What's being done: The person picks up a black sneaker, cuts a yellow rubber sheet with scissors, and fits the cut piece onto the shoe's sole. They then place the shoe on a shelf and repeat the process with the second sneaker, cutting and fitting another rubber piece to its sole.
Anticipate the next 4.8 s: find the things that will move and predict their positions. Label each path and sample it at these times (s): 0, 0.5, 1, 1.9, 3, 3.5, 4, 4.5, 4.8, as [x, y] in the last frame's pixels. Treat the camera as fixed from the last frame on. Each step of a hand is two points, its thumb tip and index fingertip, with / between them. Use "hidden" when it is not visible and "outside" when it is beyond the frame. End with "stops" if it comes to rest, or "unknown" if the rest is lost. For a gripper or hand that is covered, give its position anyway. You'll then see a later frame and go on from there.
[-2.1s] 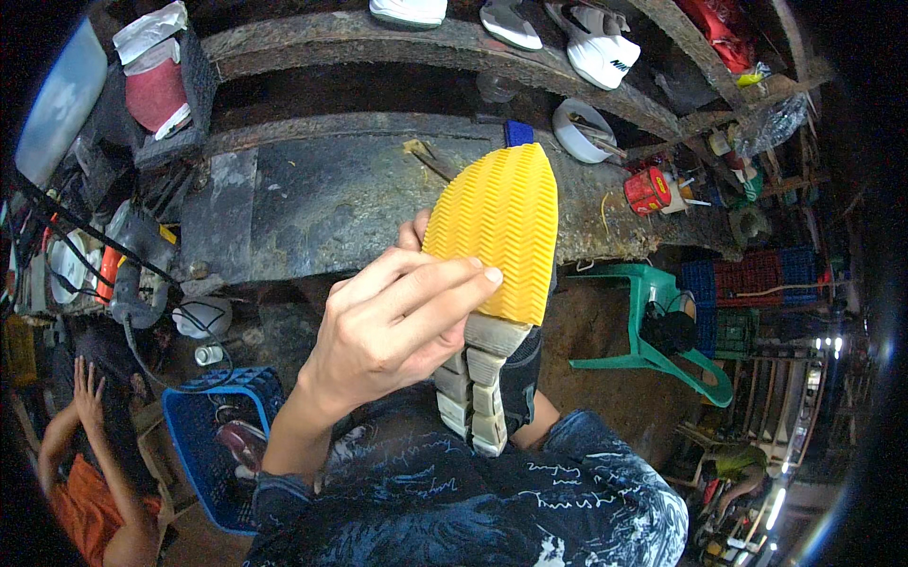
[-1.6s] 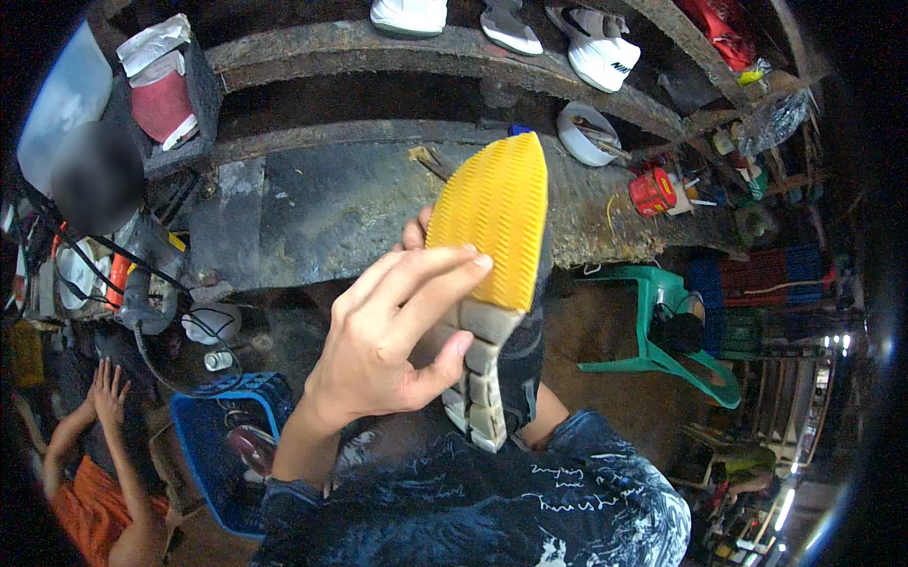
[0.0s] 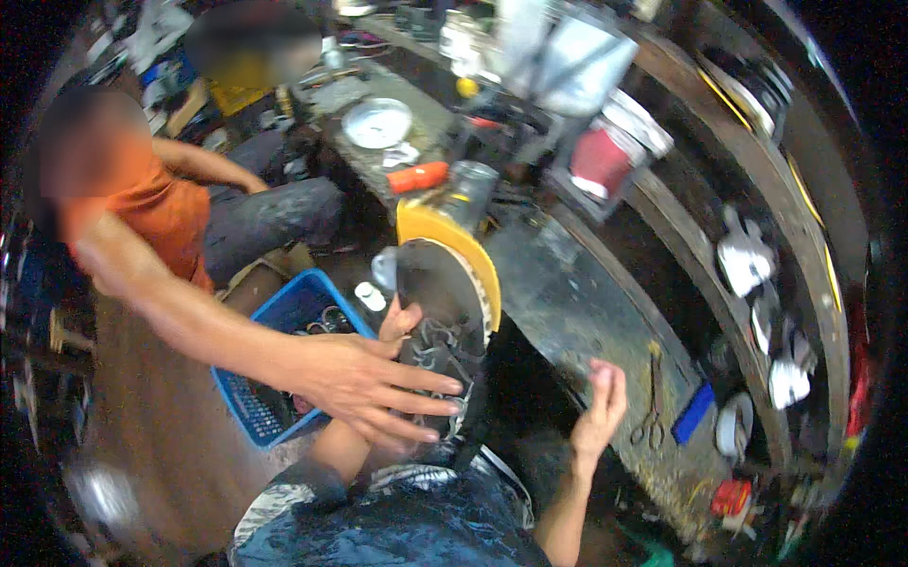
black sneaker with white sole: [443, 347] [269, 249] [243, 150] stops
yellow rubber sole piece: [454, 244] [203, 130] [287, 197] [387, 331] [401, 325] [403, 317] [409, 313] stops
left hand: [413, 314]/[431, 297] [286, 343]/[282, 345] [240, 238]/[245, 223] [390, 339]/[378, 337] [417, 333]/[388, 330] [419, 326]/[392, 319] [421, 324]/[396, 317] [424, 325]/[402, 319] [425, 326]/[403, 319]
right hand: [599, 371]/[595, 364] [600, 341]/[619, 340] [604, 341]/[623, 342] [600, 344]/[616, 350] [607, 347]/[617, 349] stops

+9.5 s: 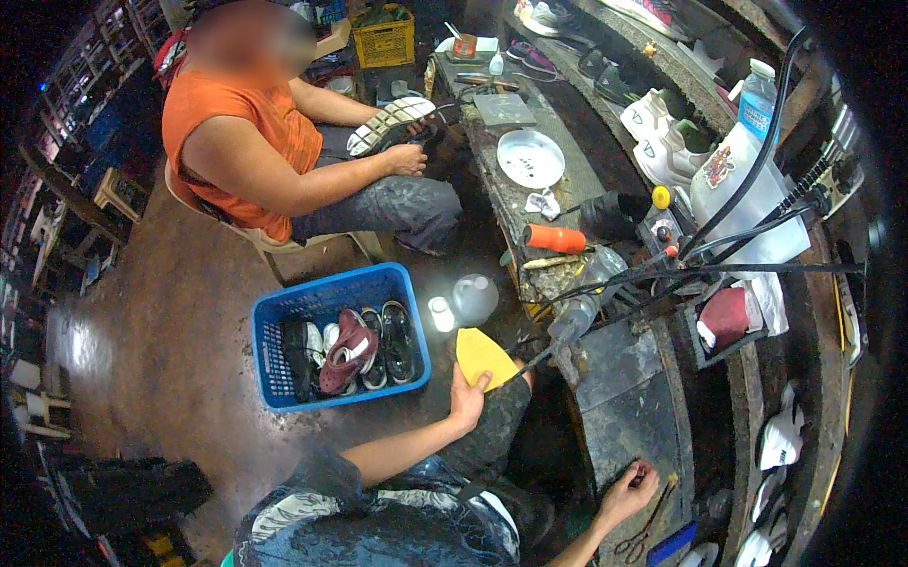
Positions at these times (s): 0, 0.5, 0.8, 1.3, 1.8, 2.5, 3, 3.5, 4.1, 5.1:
yellow rubber sole piece: [484, 359] [483, 359] [475, 358] [383, 363] [332, 368] stops
left hand: [487, 372]/[471, 356] [484, 368]/[470, 355] [469, 366]/[465, 354] [382, 369]/[373, 366] [334, 376]/[330, 381] [330, 378]/[331, 387] stops
right hand: [637, 465]/[640, 467] [636, 461]/[640, 464] [637, 460]/[646, 461] [624, 413]/[639, 410] [631, 417]/[641, 414] [640, 419]/[652, 419] [661, 430]/[657, 438] [659, 432]/[671, 434] stops

